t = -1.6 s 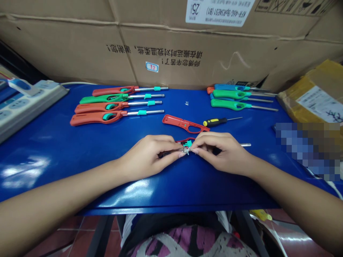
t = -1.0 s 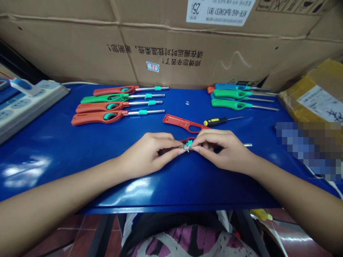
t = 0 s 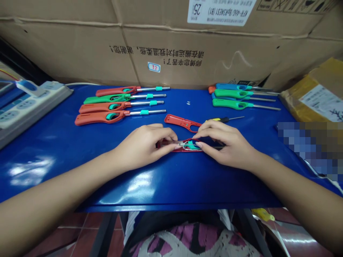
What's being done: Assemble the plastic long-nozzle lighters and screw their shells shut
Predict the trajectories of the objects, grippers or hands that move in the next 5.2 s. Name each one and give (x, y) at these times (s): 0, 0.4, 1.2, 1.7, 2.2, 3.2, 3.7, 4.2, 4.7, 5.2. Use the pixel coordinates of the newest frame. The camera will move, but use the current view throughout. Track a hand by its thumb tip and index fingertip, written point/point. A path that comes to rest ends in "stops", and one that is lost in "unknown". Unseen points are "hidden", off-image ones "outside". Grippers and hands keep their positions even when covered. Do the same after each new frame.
left hand: (179, 147)/(179, 144) (178, 149)/(177, 147) (177, 152)/(185, 144) (181, 151)/(189, 148) (181, 152)/(190, 149) stops
right hand: (200, 145)/(194, 141) (197, 152)/(186, 146) (205, 144)/(196, 139) (201, 149)/(200, 149) (200, 150)/(200, 149) (204, 146)/(204, 145) (205, 143)/(208, 147) (204, 147)/(205, 149) stops

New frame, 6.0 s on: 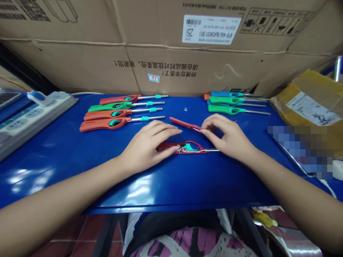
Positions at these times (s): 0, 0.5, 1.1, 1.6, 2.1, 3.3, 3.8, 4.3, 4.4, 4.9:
red lighter shell half: (189, 126) (186, 136) (184, 145) (182, 147) (183, 147) (183, 148) (183, 146) stops
left hand: (178, 148)/(182, 134) (171, 142)/(178, 128) (172, 152)/(173, 144) (169, 153)/(171, 145) (169, 153)/(171, 146) (169, 154)/(171, 147) (170, 154)/(170, 147) (176, 152)/(170, 151) (176, 152)/(170, 151) (177, 152)/(174, 149)
right hand: (202, 132)/(204, 133) (202, 132)/(202, 134) (197, 151)/(189, 135) (196, 152)/(187, 142) (196, 153)/(187, 143) (195, 154)/(188, 143) (195, 154)/(188, 144) (195, 152)/(190, 147) (195, 152)/(191, 147) (195, 150)/(192, 145)

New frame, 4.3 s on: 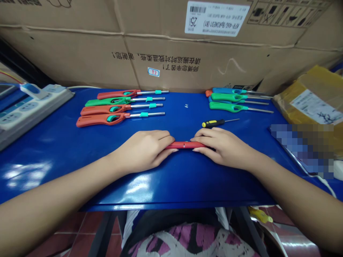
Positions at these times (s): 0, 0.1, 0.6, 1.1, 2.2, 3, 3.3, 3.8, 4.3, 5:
red long-nozzle lighter body: (188, 146) (188, 146) (188, 145) (190, 138) (190, 140) (189, 136) (189, 139) (188, 140) (179, 132) (177, 129)
red lighter shell half: (184, 143) (184, 144) (184, 143) (185, 136) (185, 138) (185, 136) (184, 139) (184, 140) (174, 132) (171, 129)
left hand: (176, 150)/(170, 148) (176, 150)/(170, 149) (176, 149)/(174, 147) (178, 131)/(181, 132) (180, 143)/(182, 136) (173, 135)/(182, 131) (176, 145)/(184, 131) (173, 143)/(183, 137) (171, 136)/(173, 131) (171, 131)/(171, 131)
right hand: (195, 150)/(190, 145) (195, 150)/(191, 145) (196, 148)/(192, 143) (197, 146)/(191, 130) (204, 143)/(200, 141) (203, 140)/(198, 136) (203, 141)/(199, 139) (200, 144)/(198, 141) (216, 137)/(213, 131) (215, 132)/(214, 128)

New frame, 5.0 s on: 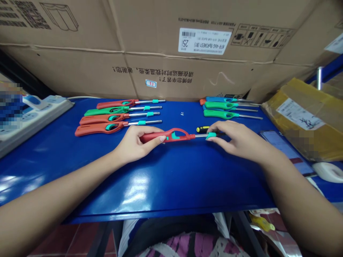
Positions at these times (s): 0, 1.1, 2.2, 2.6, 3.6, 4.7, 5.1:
red long-nozzle lighter body: (173, 136) (177, 142) (177, 145) (178, 142) (183, 145) (185, 139) (187, 142)
red lighter shell half: (168, 136) (172, 143) (173, 145) (173, 142) (178, 146) (180, 136) (183, 140)
left hand: (168, 138)/(168, 138) (173, 144)/(172, 147) (174, 146)/(174, 150) (174, 142)/(173, 148) (172, 149)/(182, 139) (173, 142)/(173, 133) (172, 147)/(171, 140)
right hand: (209, 139)/(208, 135) (198, 147)/(193, 145) (198, 149)/(192, 148) (197, 149)/(191, 143) (201, 146)/(202, 144) (202, 143)/(199, 138) (205, 134)/(208, 139)

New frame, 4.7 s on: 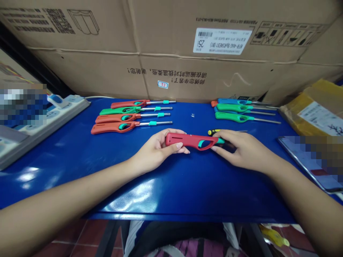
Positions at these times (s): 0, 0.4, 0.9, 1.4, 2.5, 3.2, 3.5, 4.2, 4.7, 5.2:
red long-nozzle lighter body: (197, 141) (199, 145) (203, 146) (201, 141) (201, 145) (201, 150) (202, 153) (206, 155) stops
red lighter shell half: (192, 138) (195, 142) (198, 143) (197, 139) (196, 143) (197, 148) (198, 151) (201, 157) stops
black and yellow screwdriver: (218, 131) (218, 131) (218, 131) (218, 131) (218, 131) (218, 131) (218, 131) (222, 128) (209, 134) (215, 132)
tiny silver screw: hidden hidden hidden hidden hidden hidden hidden (193, 114) (193, 114) (197, 121)
left hand: (186, 145)/(185, 135) (184, 149)/(182, 142) (183, 151)/(186, 142) (183, 146)/(183, 138) (187, 144)/(187, 142) (187, 159)/(194, 149) (186, 162)/(195, 150) (188, 163)/(192, 149) (187, 161)/(193, 148) (187, 159)/(194, 148)
right hand: (215, 147)/(211, 141) (218, 138)/(220, 143) (214, 152)/(213, 148) (217, 147)/(211, 141) (211, 150)/(206, 147) (210, 158)/(199, 148) (211, 150)/(205, 145) (216, 134)/(211, 129) (212, 142)/(201, 138) (216, 140)/(208, 133)

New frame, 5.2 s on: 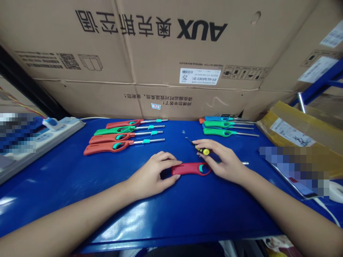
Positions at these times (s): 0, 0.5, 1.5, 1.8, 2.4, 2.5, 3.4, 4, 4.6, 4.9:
red long-nozzle lighter body: (197, 168) (198, 169) (198, 169) (198, 169) (198, 169) (198, 169) (202, 174) (200, 175) (200, 174) (197, 176)
red lighter shell half: (193, 171) (194, 172) (194, 172) (194, 172) (194, 172) (194, 172) (199, 178) (197, 178) (196, 178) (194, 180)
black and yellow screwdriver: (199, 148) (211, 136) (203, 143) (200, 144) (197, 151) (199, 153) (215, 153) (205, 162) (206, 161) (201, 166)
tiny silver screw: (186, 138) (179, 152) (174, 160) (172, 161) (172, 163) (173, 164) (186, 174) (181, 179) (180, 179) hidden
left hand: (179, 176)/(185, 164) (179, 166)/(179, 161) (174, 163)/(177, 163) (172, 163)/(175, 165) (172, 166)/(176, 167) (173, 166)/(176, 167) (187, 189)/(189, 173) stops
right hand: (204, 155)/(196, 149) (228, 129)/(226, 124) (218, 134)/(214, 132) (217, 137)/(213, 133) (209, 149)/(210, 140) (209, 149)/(210, 141) (232, 139)/(225, 137) (221, 154)/(216, 149) (219, 158)/(214, 151) (206, 163)/(204, 154)

